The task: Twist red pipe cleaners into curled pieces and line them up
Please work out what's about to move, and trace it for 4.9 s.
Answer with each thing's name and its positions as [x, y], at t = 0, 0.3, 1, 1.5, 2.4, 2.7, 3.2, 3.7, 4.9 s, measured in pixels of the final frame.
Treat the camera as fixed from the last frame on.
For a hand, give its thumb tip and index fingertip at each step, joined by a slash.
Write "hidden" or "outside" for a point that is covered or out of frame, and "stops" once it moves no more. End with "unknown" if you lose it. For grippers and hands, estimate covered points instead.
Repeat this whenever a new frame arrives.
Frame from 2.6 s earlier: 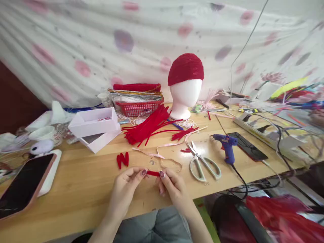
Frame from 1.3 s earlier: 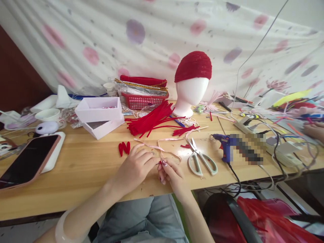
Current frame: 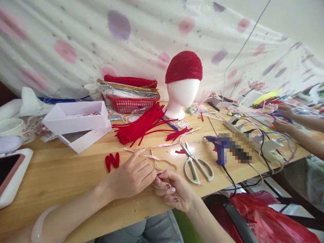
short red pipe cleaner piece: [157, 177] [154, 181] [154, 181] [151, 179] [152, 181] [152, 186] [154, 190] [155, 192] [155, 177]
left hand: [151, 175]/[153, 174] [150, 178]/[151, 180] [144, 181]/[147, 190] [152, 180]/[147, 189] [147, 181]/[147, 183] [147, 184]/[148, 186] [147, 188]/[149, 191] [150, 188]/[147, 200] [151, 180]/[146, 194]
right hand: [160, 176]/[160, 182] [156, 180]/[155, 187] [153, 182]/[154, 191] [154, 189]/[152, 190] [154, 178]/[157, 190] [154, 182]/[154, 199] [157, 190]/[160, 196] [160, 201]/[165, 210] [156, 174]/[157, 185]

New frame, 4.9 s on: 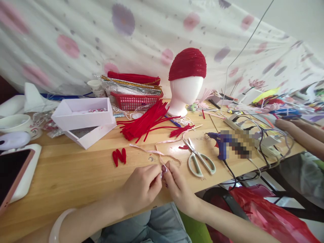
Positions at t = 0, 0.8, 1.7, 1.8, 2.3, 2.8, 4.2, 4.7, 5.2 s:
short red pipe cleaner piece: [163, 171] [159, 167] [161, 166] [162, 165] [160, 159] [163, 162] [156, 158] [156, 156] [159, 159]
left hand: [160, 173]/[156, 186] [159, 166]/[154, 177] [161, 162]/[155, 172] [161, 161]/[156, 170] [162, 159]/[160, 162] [164, 163]/[164, 166] [161, 157]/[158, 161] [161, 155]/[159, 156] [164, 160]/[162, 162]
right hand: [164, 168]/[164, 178] [161, 162]/[160, 178] [164, 166]/[165, 174] [164, 165]/[165, 175] [168, 161]/[167, 174] [167, 160]/[168, 174] [166, 163]/[160, 167] [166, 169]/[161, 170] [170, 160]/[167, 167]

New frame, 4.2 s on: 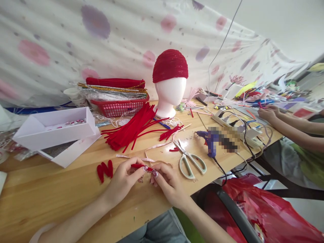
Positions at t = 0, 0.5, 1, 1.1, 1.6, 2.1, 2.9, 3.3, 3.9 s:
short red pipe cleaner piece: [143, 167] [144, 165] [147, 168] [147, 168] [144, 169] [153, 176] [152, 183] [153, 179] [155, 190]
left hand: [148, 167]/[146, 171] [148, 165]/[147, 165] [151, 170]/[151, 171] [151, 169]/[151, 172] [147, 170]/[149, 173] [146, 172]/[153, 173] [153, 179]/[147, 187] [150, 175]/[147, 186] [150, 189]/[150, 192]
right hand: [154, 171]/[149, 176] [155, 178]/[150, 180] [158, 168]/[156, 175] [158, 168]/[158, 174] [153, 170]/[153, 177] [154, 176]/[151, 180] [156, 190]/[157, 198] [154, 180]/[156, 186] [159, 192]/[162, 197]

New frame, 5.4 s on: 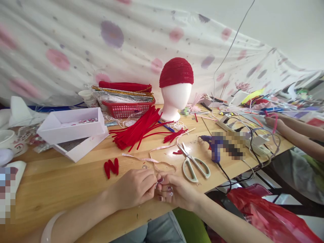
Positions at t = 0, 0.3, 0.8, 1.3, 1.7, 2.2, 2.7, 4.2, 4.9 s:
short red pipe cleaner piece: [157, 183] [157, 181] [155, 186] [156, 168] [153, 170] [155, 175] [158, 181] [167, 160] [185, 173]
white-handled scissors: [191, 161] [191, 161] [191, 161] [191, 161] [191, 161] [191, 161] [191, 161] [200, 182] [197, 188]
left hand: [153, 181]/[153, 190] [152, 178]/[150, 189] [159, 185]/[151, 188] [158, 167]/[156, 175] [158, 168]/[157, 179] [156, 174]/[153, 184] [159, 182]/[155, 185] [167, 162]/[168, 167] [188, 173]/[189, 179]
right hand: [161, 184]/[160, 182] [158, 182]/[161, 189] [159, 195]/[155, 201] [164, 164]/[161, 181] [157, 168]/[159, 181] [159, 177]/[161, 178] [164, 186]/[163, 191] [207, 192]/[195, 184] [197, 197]/[184, 183]

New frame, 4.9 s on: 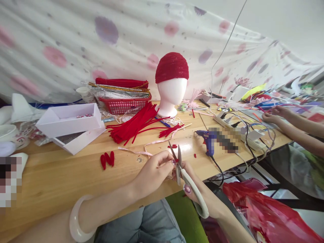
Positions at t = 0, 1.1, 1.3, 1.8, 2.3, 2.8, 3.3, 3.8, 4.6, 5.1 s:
short red pipe cleaner piece: [173, 162] [179, 158] [173, 153] [153, 157] [138, 172] [133, 163] [137, 167] [140, 170] [148, 178] [145, 184]
white-handled scissors: [185, 176] [188, 174] [192, 166] [186, 153] stops
left hand: [176, 162]/[177, 167] [178, 159]/[181, 162] [176, 153]/[174, 159] [154, 156]/[151, 158] [137, 165]/[132, 174] [130, 154]/[125, 165] [132, 159]/[128, 172] [138, 166]/[136, 171] [154, 176]/[151, 182] [142, 169]/[145, 169]
right hand: [182, 183]/[174, 173] [181, 173]/[186, 179] [185, 166]/[190, 171] [183, 154]/[185, 156] [145, 170]/[146, 182] [151, 167]/[145, 177] [147, 169]/[146, 181] [153, 173]/[150, 184] [150, 187]/[153, 209] [149, 190]/[155, 213]

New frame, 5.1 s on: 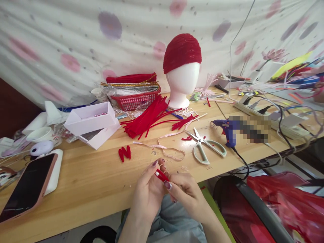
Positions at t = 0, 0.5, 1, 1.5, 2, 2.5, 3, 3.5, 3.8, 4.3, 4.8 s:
short red pipe cleaner piece: [161, 176] [157, 168] [158, 164] [163, 161] [158, 163] [156, 166] [156, 167] [157, 167] [152, 164] [145, 172] [139, 171]
left hand: [158, 162]/[161, 162] [152, 153]/[160, 156] [150, 157]/[162, 160] [160, 164]/[164, 174] [154, 161]/[163, 162] [157, 159]/[161, 167] [150, 156]/[155, 159] [128, 150]/[130, 153] [164, 168]/[153, 155] [140, 163]/[146, 163] [132, 166]/[138, 162]
right hand: [166, 182]/[174, 204] [165, 176]/[166, 193] [164, 173]/[162, 190] [162, 175]/[161, 191] [164, 173]/[161, 189] [161, 175]/[162, 193] [163, 174]/[162, 192] [165, 175]/[164, 192] [160, 174]/[159, 190] [151, 176]/[154, 196] [147, 177]/[149, 196]

